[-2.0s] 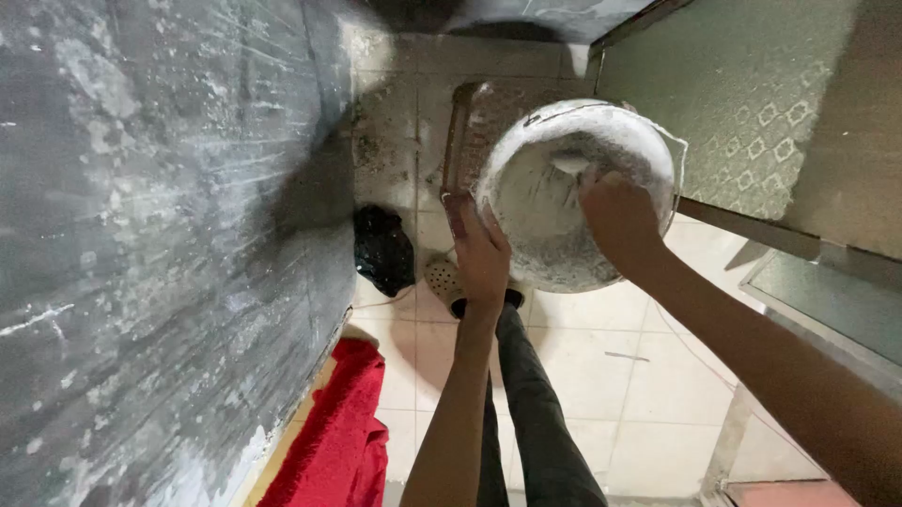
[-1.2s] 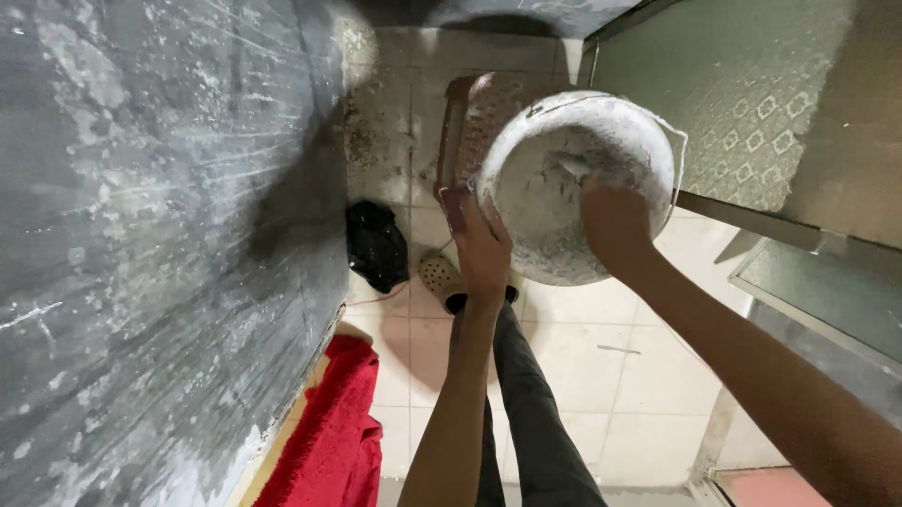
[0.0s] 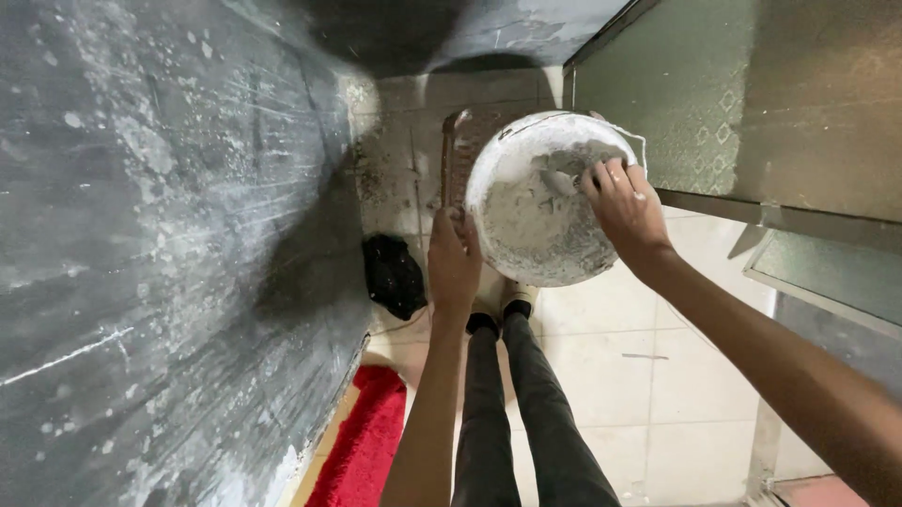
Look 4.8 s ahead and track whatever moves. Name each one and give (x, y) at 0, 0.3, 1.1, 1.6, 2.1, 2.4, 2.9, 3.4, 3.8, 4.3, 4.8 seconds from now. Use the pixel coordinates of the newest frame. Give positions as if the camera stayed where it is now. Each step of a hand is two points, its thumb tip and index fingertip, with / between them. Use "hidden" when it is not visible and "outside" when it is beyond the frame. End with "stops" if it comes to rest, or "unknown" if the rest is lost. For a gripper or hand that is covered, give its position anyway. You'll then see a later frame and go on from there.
plastic bag of white powder: hidden hidden hidden hidden hidden hidden hidden hidden hidden (627, 300) (585, 245)
left hand: (472, 217)/(454, 212) (484, 228)/(464, 217) (779, 396)/(821, 277) unknown
right hand: (606, 197)/(595, 165) (606, 183)/(591, 143) outside unknown

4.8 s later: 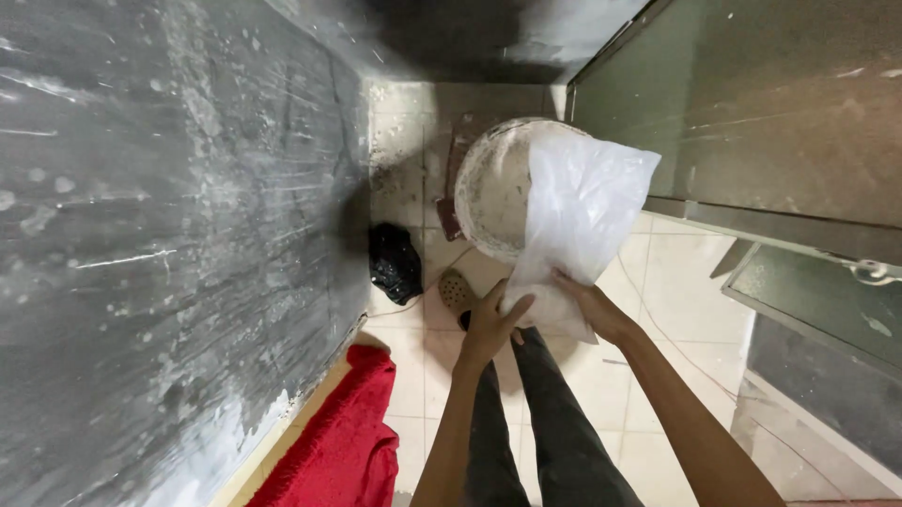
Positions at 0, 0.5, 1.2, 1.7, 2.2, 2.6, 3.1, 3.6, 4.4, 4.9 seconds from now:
plastic bag of white powder: (571, 230) (565, 233) (548, 252) (543, 283) (546, 281) (545, 289) (547, 295) (553, 291) (555, 292) (547, 282)
left hand: (533, 300)/(522, 279) (533, 307)/(520, 276) (539, 327)/(534, 317) (545, 339)/(538, 323) (548, 330)/(544, 327) (548, 329)/(542, 326) (547, 328)/(546, 327) (553, 333)/(551, 335) (553, 340)/(550, 342) (548, 332)/(546, 337)
right hand: (559, 277)/(552, 269) (549, 274)/(534, 271) (533, 250)/(521, 250) (533, 280)/(526, 279) (527, 268)/(521, 267) (539, 260)/(532, 263) (546, 268)/(538, 269) (549, 267)/(542, 266) (544, 272)/(540, 268) (540, 263)/(530, 261)

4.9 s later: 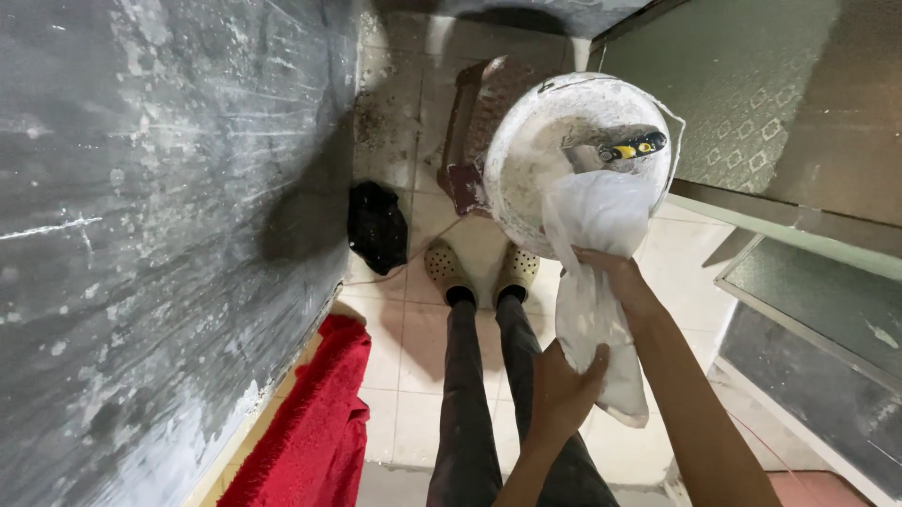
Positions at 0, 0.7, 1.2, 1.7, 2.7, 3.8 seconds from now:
plastic bag of white powder: (595, 279) (604, 273) (602, 258) (590, 263) (584, 289) (790, 355)
left hand: (607, 346)/(599, 349) (611, 343)/(600, 339) (598, 323)/(586, 311) (581, 326)/(573, 313) (564, 357)/(548, 333) (781, 426)/(763, 397)
right hand: (586, 254)/(570, 250) (594, 252)/(580, 252) (600, 236)/(586, 233) (589, 247)/(576, 248) (581, 289)/(565, 283) (716, 334)/(706, 299)

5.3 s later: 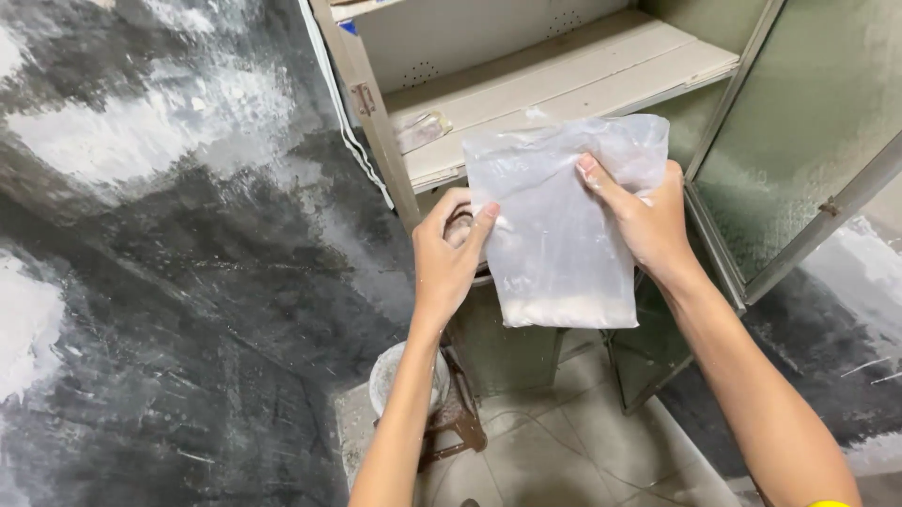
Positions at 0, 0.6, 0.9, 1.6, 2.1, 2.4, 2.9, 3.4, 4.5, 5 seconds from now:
plastic bag of white powder: (564, 223) (591, 118) (581, 102) (576, 33) (554, 20) (541, 0) (550, 20) (550, 20) (550, 20) hidden
black metal tumbler: hidden hidden (614, 194) (614, 194) (614, 194) (614, 194) (614, 194) (604, 186) (642, 287) (620, 397)
left hand: (497, 210)/(492, 206) (563, 98)/(555, 95) (583, 100)/(559, 71) (565, 11)/outside (531, 22)/(531, 7) (553, 29)/(530, 19) (623, 85)/(616, 58) (620, 126)/(605, 105) (572, 252)/(552, 230) (497, 383)/(477, 370)
right hand: (585, 164)/(586, 165) (595, 62)/(596, 67) (580, 53)/(577, 48) (561, 58)/(553, 42) (565, 26)/outside (592, 11)/outside (643, 60)/(659, 23) (620, 113)/(655, 81) (596, 236)/(615, 204) (540, 368)/(546, 335)

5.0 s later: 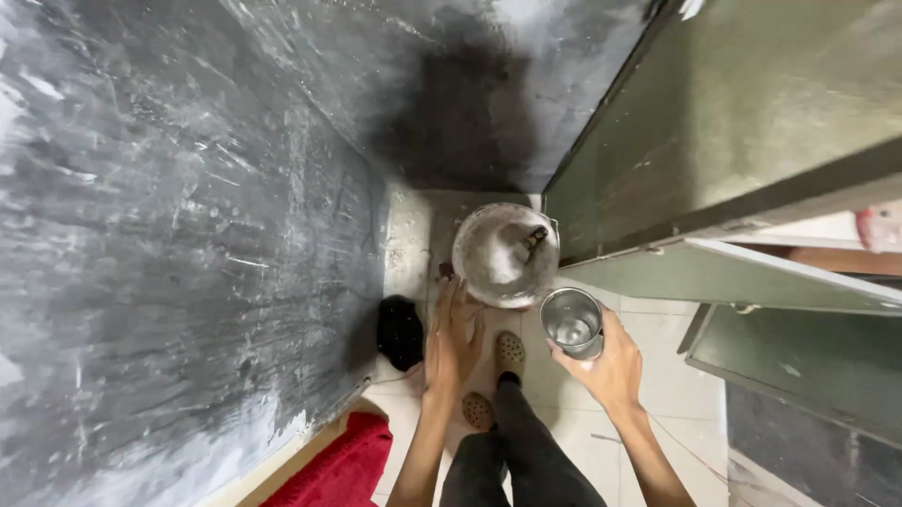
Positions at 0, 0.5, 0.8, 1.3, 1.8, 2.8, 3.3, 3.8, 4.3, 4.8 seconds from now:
black metal tumbler: (574, 324) (555, 319) (553, 313) (548, 309) (548, 311) (549, 310) (548, 314) stops
left hand: (478, 314)/(462, 282) (472, 289)/(462, 261) (477, 282)/(468, 257) (481, 279)/(472, 253) (477, 282)/(467, 256) stops
right hand: (551, 343)/(589, 305) (517, 315)/(543, 285) (515, 309)/(541, 279) (510, 305)/(535, 279) (510, 309)/(536, 283) (509, 313)/(540, 280) (509, 314)/(534, 288) (509, 315)/(535, 288) stops

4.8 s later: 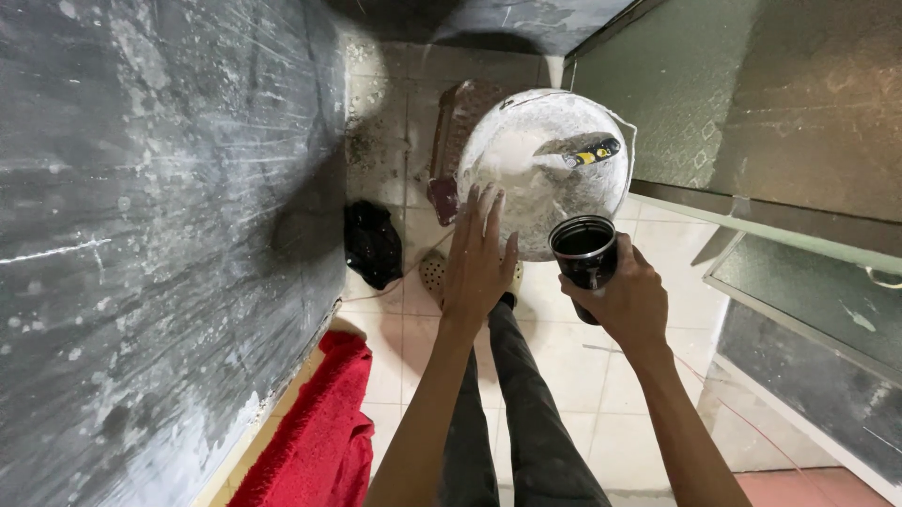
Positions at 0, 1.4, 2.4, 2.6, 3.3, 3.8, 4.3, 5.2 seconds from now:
black metal tumbler: (586, 253) (559, 253) (557, 258) (556, 258) (609, 254) outside hidden hidden
left hand: (513, 232)/(497, 190) (499, 235)/(480, 195) (500, 237)/(482, 196) (500, 241)/(481, 199) (519, 244)/(510, 196) (756, 397)/(793, 315) unknown
right hand: (561, 283)/(608, 243) (539, 284)/(581, 232) (538, 291)/(581, 237) (536, 292)/(577, 237) (571, 278)/(623, 240) (831, 478)/outside unknown

